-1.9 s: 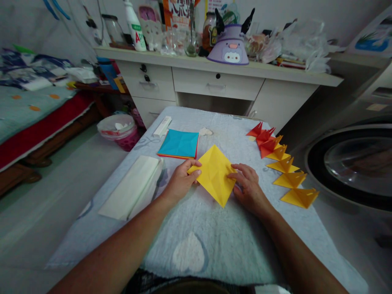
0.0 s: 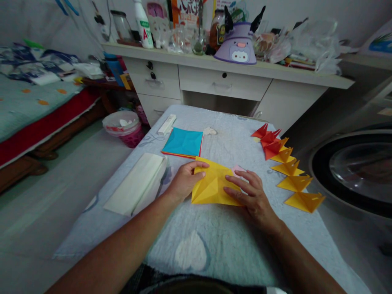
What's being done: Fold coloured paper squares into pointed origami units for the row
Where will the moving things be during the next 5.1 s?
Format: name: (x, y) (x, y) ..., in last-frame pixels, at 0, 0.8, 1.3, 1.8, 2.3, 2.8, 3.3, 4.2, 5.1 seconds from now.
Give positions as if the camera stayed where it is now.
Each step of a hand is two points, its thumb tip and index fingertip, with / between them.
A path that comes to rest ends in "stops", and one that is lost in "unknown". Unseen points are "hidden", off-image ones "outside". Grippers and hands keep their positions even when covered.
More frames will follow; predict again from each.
left hand: (207, 175)/(208, 167) (210, 180)/(214, 164) (204, 179)/(211, 166) (200, 200)/(202, 199) (196, 193)/(196, 195) (194, 193)/(198, 189) (217, 220)/(221, 204) (217, 222)/(219, 200) (195, 219)/(196, 204)
right hand: (234, 196)/(223, 189) (223, 205)/(217, 206) (228, 203)/(222, 201) (228, 195)/(230, 200) (229, 191)/(232, 197) (228, 191)/(232, 195) (228, 191)/(232, 194) (223, 195)/(218, 197) (206, 192)/(219, 188)

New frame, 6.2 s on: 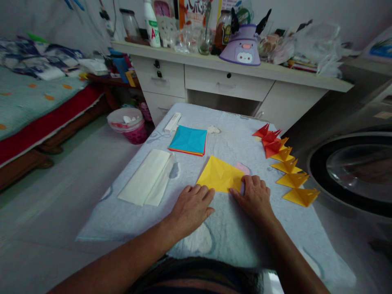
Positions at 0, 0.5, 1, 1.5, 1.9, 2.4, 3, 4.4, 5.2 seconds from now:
yellow paper square: (219, 176) (220, 175) (220, 175) (221, 174) (224, 167) (228, 156) (228, 158) (225, 162) (229, 175)
left hand: (213, 210)/(215, 193) (212, 209)/(215, 193) (209, 204)/(213, 194) (215, 189)/(212, 188) (215, 180)/(206, 157) (222, 181)/(207, 155) (214, 179)/(227, 169) (209, 177)/(216, 179) (208, 186)/(215, 183)
right hand: (232, 187)/(242, 181) (240, 187)/(243, 172) (232, 171)/(232, 164) (234, 171)/(232, 169) (239, 167)/(236, 169) (241, 166)/(240, 167) (239, 170)/(239, 170) (234, 183)/(232, 167) (235, 196)/(231, 188)

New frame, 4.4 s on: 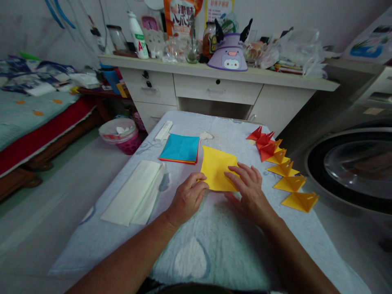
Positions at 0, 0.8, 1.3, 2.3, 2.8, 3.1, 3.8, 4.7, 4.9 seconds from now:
yellow paper square: (218, 170) (223, 183) stops
left hand: (202, 188)/(209, 189) (202, 196)/(209, 193) (203, 194)/(205, 196) (223, 216)/(229, 209) (224, 221)/(227, 205) (224, 222)/(226, 205) (212, 224)/(216, 204) (214, 222)/(213, 201) (214, 221)/(212, 204)
right hand: (229, 192)/(225, 175) (231, 206)/(226, 198) (233, 194)/(234, 195) (233, 192)/(239, 195) (235, 191)/(236, 185) (230, 193)/(228, 195) (216, 193)/(228, 190) (240, 193)/(246, 177) (243, 194)/(247, 175)

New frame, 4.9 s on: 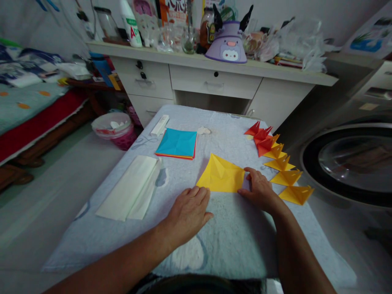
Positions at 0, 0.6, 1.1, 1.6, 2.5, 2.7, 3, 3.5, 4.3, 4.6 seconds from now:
left hand: (212, 215)/(210, 198) (220, 196)/(217, 191) (225, 192)/(229, 175) (224, 193)/(229, 177) (224, 194)/(227, 195) (218, 195)/(225, 196) (201, 194)/(213, 191) (193, 192)/(198, 191) (202, 195)/(203, 190) (200, 190)/(201, 192)
right hand: (240, 188)/(244, 170) (239, 175)/(240, 166) (236, 176)/(238, 166) (235, 175)/(238, 166) (239, 175)/(240, 166) (242, 174)/(243, 165) (242, 175)/(246, 162) (229, 189)/(225, 181) (229, 194)/(225, 190) (231, 190)/(227, 188)

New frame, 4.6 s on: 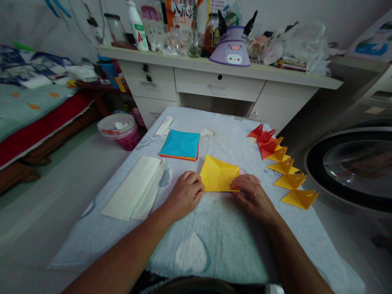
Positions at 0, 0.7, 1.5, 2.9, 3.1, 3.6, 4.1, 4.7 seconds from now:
yellow paper square: (218, 175) (217, 175) (215, 174) (217, 175) (217, 176) (215, 174) (216, 173) (225, 167)
left hand: (203, 191)/(204, 194) (200, 189)/(198, 192) (216, 205)/(219, 199) (199, 209)/(196, 202) (199, 209)/(196, 203) (198, 206)/(196, 201) (220, 192)/(224, 178) (212, 192)/(219, 193)
right hand: (234, 192)/(230, 191) (232, 183)/(235, 188) (231, 182)/(234, 184) (235, 185)/(243, 167) (239, 185)/(246, 166) (239, 175)/(240, 163) (242, 174)/(240, 174) (251, 178)/(249, 166)

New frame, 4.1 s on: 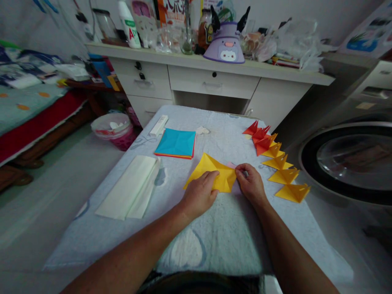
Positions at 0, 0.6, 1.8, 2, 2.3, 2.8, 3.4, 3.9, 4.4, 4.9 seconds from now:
yellow paper square: (212, 171) (220, 164) (218, 170) (217, 170) (217, 171) stops
left hand: (215, 189)/(220, 175) (207, 189)/(214, 190) (198, 189)/(206, 183) (203, 186)/(206, 183) (201, 186)/(202, 187) (199, 185)/(199, 187) (199, 185)/(202, 181) (216, 199)/(218, 192) (220, 206)/(218, 195) (213, 208)/(209, 191)
right hand: (237, 170)/(236, 171) (246, 174)/(243, 163) (227, 188)/(223, 187) (226, 189)/(223, 187) (228, 186)/(226, 187) (228, 179)/(231, 183) (227, 178)/(232, 184) (227, 178)/(232, 183) (226, 181)/(224, 181) (213, 182)/(225, 176)

